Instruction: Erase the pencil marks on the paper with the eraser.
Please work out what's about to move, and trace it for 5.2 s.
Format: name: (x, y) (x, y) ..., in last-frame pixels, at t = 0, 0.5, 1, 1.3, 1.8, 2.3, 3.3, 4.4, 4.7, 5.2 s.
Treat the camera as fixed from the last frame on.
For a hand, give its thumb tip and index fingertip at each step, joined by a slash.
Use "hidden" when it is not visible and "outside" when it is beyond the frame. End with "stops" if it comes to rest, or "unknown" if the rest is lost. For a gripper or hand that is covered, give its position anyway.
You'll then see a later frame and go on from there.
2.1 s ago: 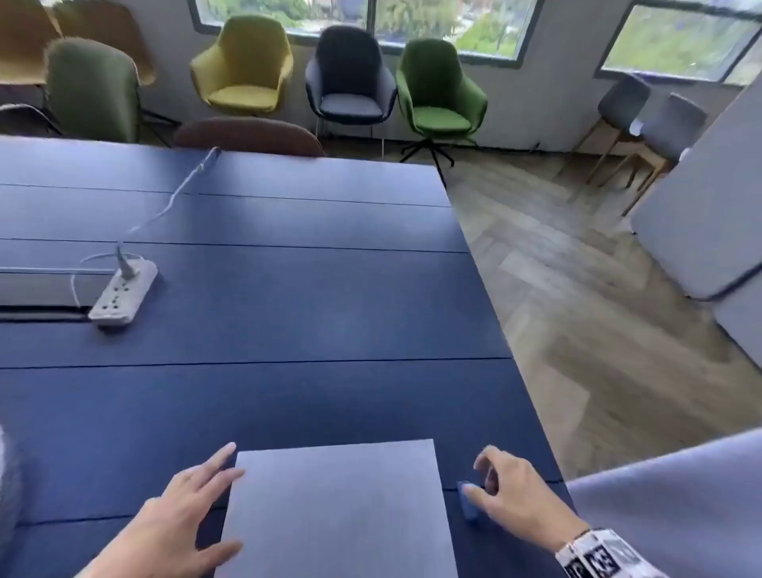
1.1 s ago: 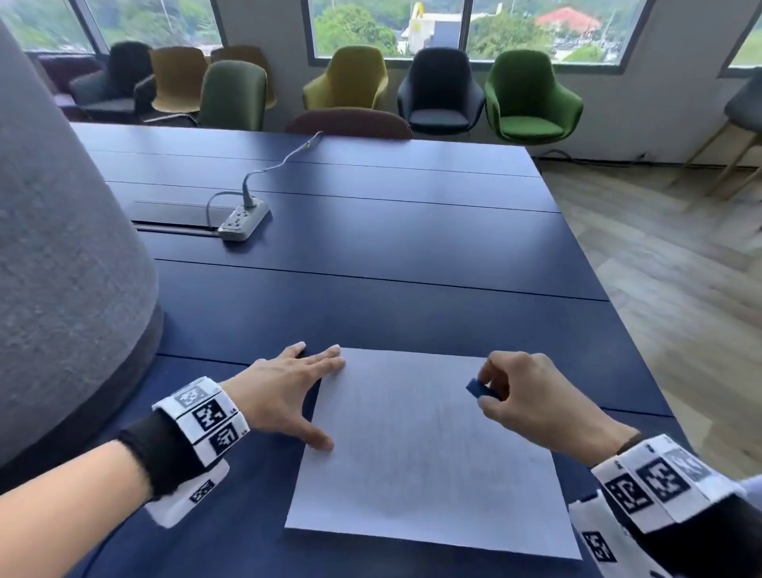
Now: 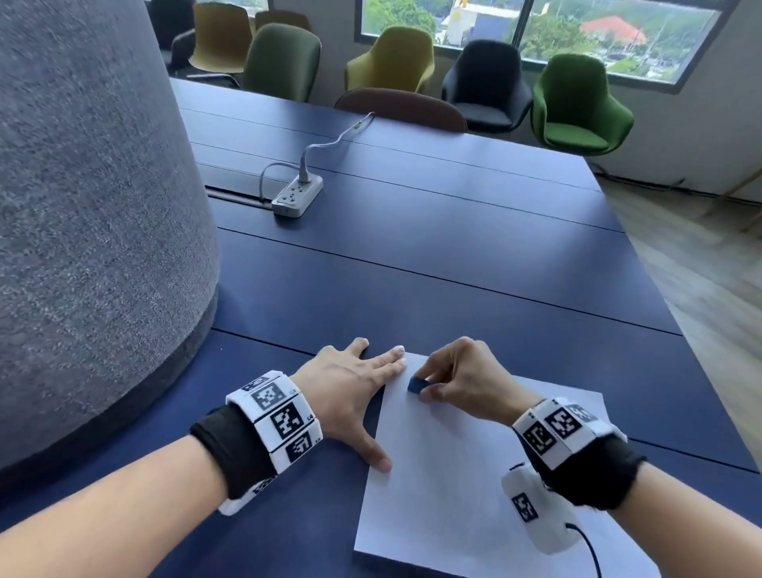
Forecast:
small blue eraser: (418, 385) (416, 387) (409, 400) (406, 408) (404, 458) (402, 460) (419, 372) (402, 428) (403, 458) (405, 501)
left hand: (389, 467)/(409, 358) (382, 480)/(408, 355) (382, 482)/(407, 358) stops
right hand: (423, 397)/(416, 382) (422, 398)/(412, 386) (417, 408)/(405, 397) (413, 416)/(400, 404) (412, 464)/(394, 450) (412, 467)/(396, 453) (424, 380)/(416, 368) (414, 431)/(401, 419) (415, 461)/(399, 448) (416, 507)/(396, 491)

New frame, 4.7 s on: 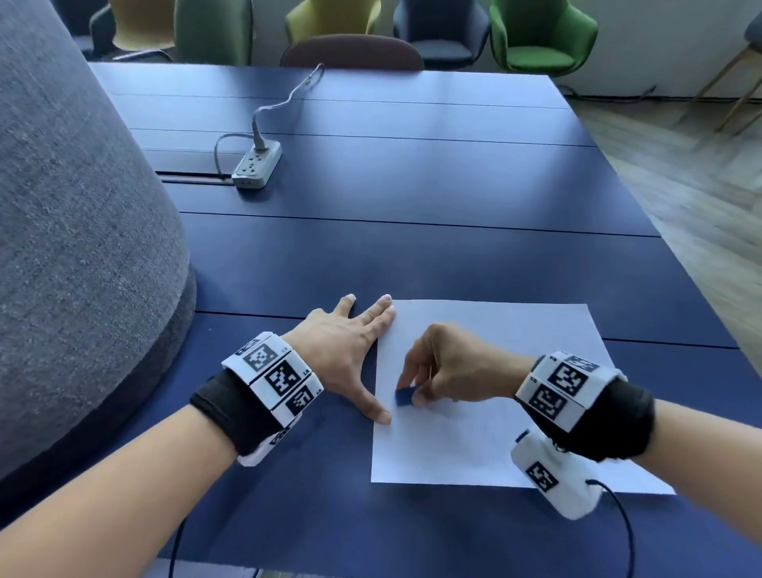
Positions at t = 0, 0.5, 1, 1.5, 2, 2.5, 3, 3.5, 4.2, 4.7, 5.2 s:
small blue eraser: (405, 396) (412, 431) (404, 362) (414, 374) (415, 343) (419, 338) (416, 372) (409, 391) (421, 454) (426, 476) (416, 355)
left hand: (387, 422)/(394, 307) (387, 424)/(397, 308) (388, 425)/(396, 309) (389, 457)/(399, 327) (389, 456)/(398, 325) (388, 457)/(398, 324) (388, 456)/(398, 325) (389, 458)/(397, 327) (388, 454)/(400, 327) (389, 456)/(402, 330) (390, 458)/(398, 326)
right hand: (417, 396)/(400, 388) (423, 435)/(403, 425) (416, 369)/(400, 359) (425, 382)/(408, 372) (424, 352)/(412, 341) (428, 344)/(417, 336) (429, 373)/(414, 368) (422, 396)/(407, 389) (432, 453)/(414, 448) (441, 473)/(419, 470) (424, 360)/(411, 352)

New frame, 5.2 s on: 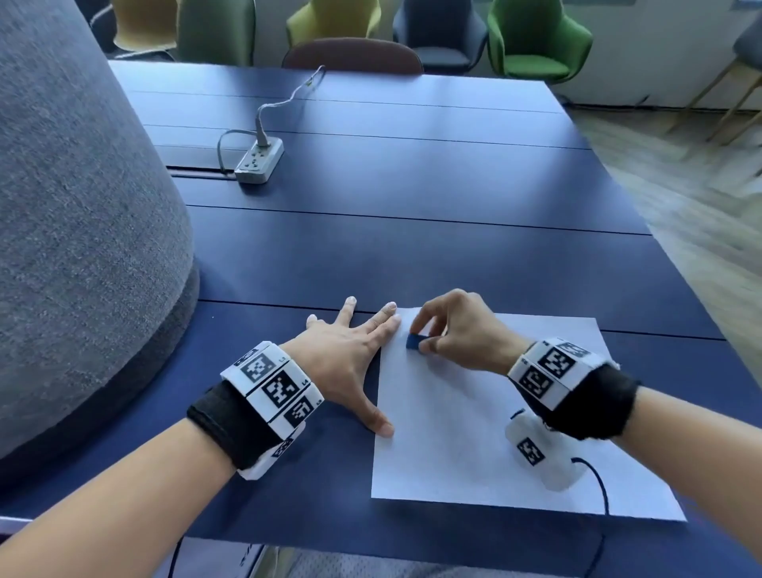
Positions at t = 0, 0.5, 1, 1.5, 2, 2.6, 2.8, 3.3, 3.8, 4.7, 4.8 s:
small blue eraser: (416, 342) (424, 328) (422, 320) (416, 329) (423, 347) (425, 345) (427, 343) (428, 344) (429, 368) (431, 384) (433, 374)
left hand: (390, 440)/(398, 315) (388, 439)/(403, 317) (387, 440)/(404, 317) (389, 439)/(406, 317) (388, 439)/(403, 318) (387, 440)/(402, 319) (387, 441)/(402, 319) (389, 442)/(404, 320) (388, 440)/(403, 319) (385, 459)/(407, 330) (386, 457)/(408, 329)
right hand: (423, 347)/(410, 339) (435, 334)/(423, 327) (430, 324)/(422, 318) (423, 331)/(415, 326) (433, 346)/(419, 343) (436, 344)/(424, 341) (441, 346)/(425, 342) (441, 346)/(426, 346) (446, 371)/(429, 368) (449, 384)/(434, 381) (448, 380)/(435, 375)

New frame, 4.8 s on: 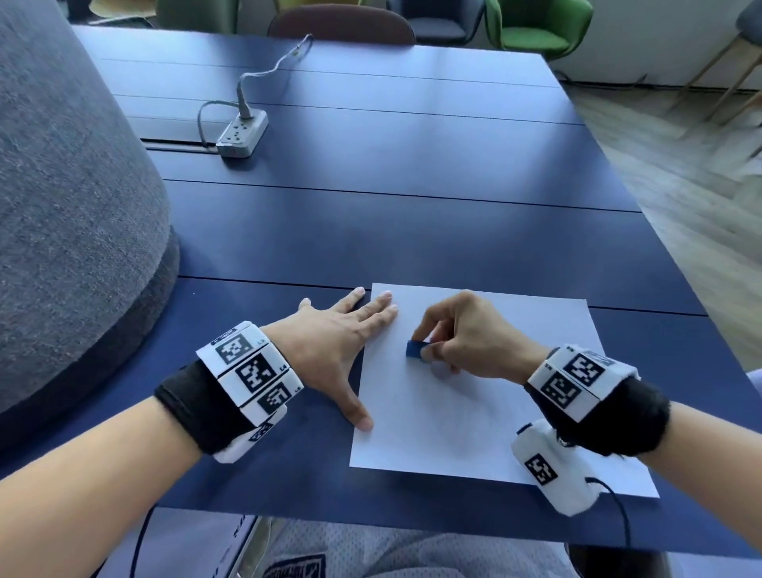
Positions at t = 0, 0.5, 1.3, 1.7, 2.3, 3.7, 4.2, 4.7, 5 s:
small blue eraser: (416, 349) (407, 369) (409, 409) (401, 341) (402, 379) (407, 341) (422, 303) (421, 314) (417, 313)
right hand: (431, 355)/(417, 350) (423, 370)/(407, 367) (427, 406)/(412, 408) (425, 342)/(403, 341) (419, 377)/(402, 376) (427, 337)/(409, 335) (436, 303)/(426, 299) (439, 311)/(425, 309) (433, 312)/(421, 310)

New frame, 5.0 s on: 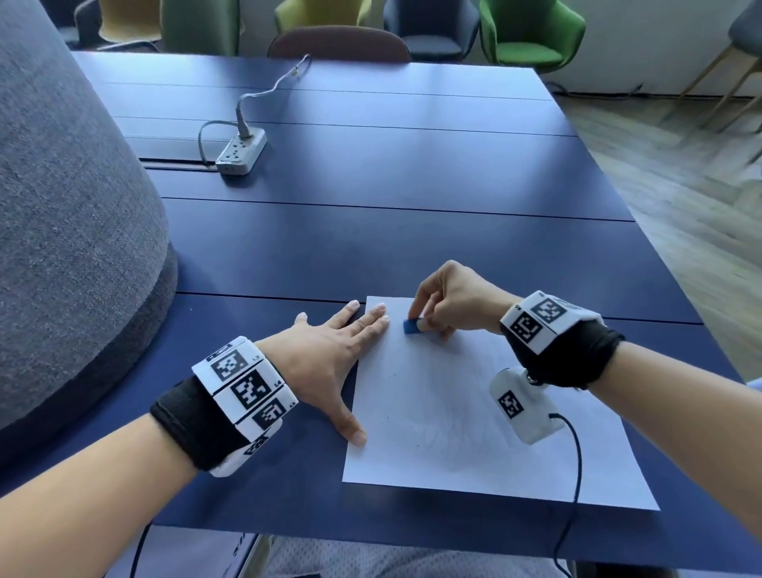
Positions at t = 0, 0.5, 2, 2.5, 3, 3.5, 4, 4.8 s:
small blue eraser: (411, 327) (409, 341) (409, 375) (418, 358) (415, 386) (413, 423) (412, 420) (415, 352)
left hand: (361, 446)/(384, 316) (360, 447)/(385, 319) (358, 446)/(395, 322) stops
right hand: (426, 325)/(415, 323) (426, 336)/(412, 336) (431, 372)/(413, 372) (438, 356)/(422, 356) (434, 381)/(419, 382) (427, 416)/(411, 417) (426, 417)/(410, 416) (430, 347)/(415, 348)

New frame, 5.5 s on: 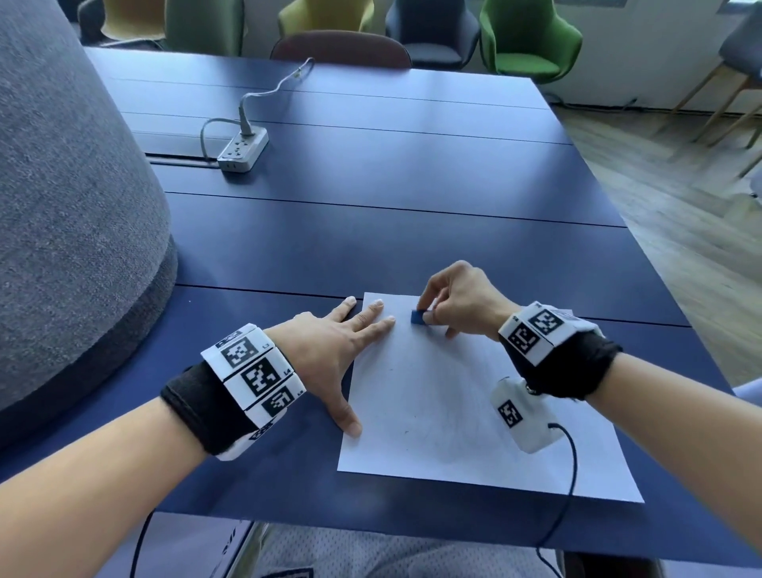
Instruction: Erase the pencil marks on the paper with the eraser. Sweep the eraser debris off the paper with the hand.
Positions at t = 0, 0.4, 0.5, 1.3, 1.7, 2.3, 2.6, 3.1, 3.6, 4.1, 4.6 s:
small blue eraser: (419, 317) (417, 346) (420, 380) (410, 386) (415, 432) (424, 410) (481, 431) (493, 450) (499, 450) stops
left hand: (353, 438)/(391, 317) (353, 438)/(389, 316) (353, 438)/(389, 316) (352, 438)/(398, 324) (353, 437)/(399, 323) (353, 439)/(401, 323) (355, 441)/(399, 326) (419, 447)/(407, 354) (407, 449)/(371, 403) (419, 499)/(408, 427) (459, 449)/(452, 363)
right hand: (427, 318)/(421, 315) (436, 345)/(420, 346) (436, 372)/(420, 374) (427, 382)/(412, 383) (428, 426)/(409, 426) (434, 409)/(425, 401) (488, 431)/(486, 436) (491, 461)/(495, 458) (497, 460)/(501, 461) (500, 459)/(502, 461) (501, 458)/(504, 448)

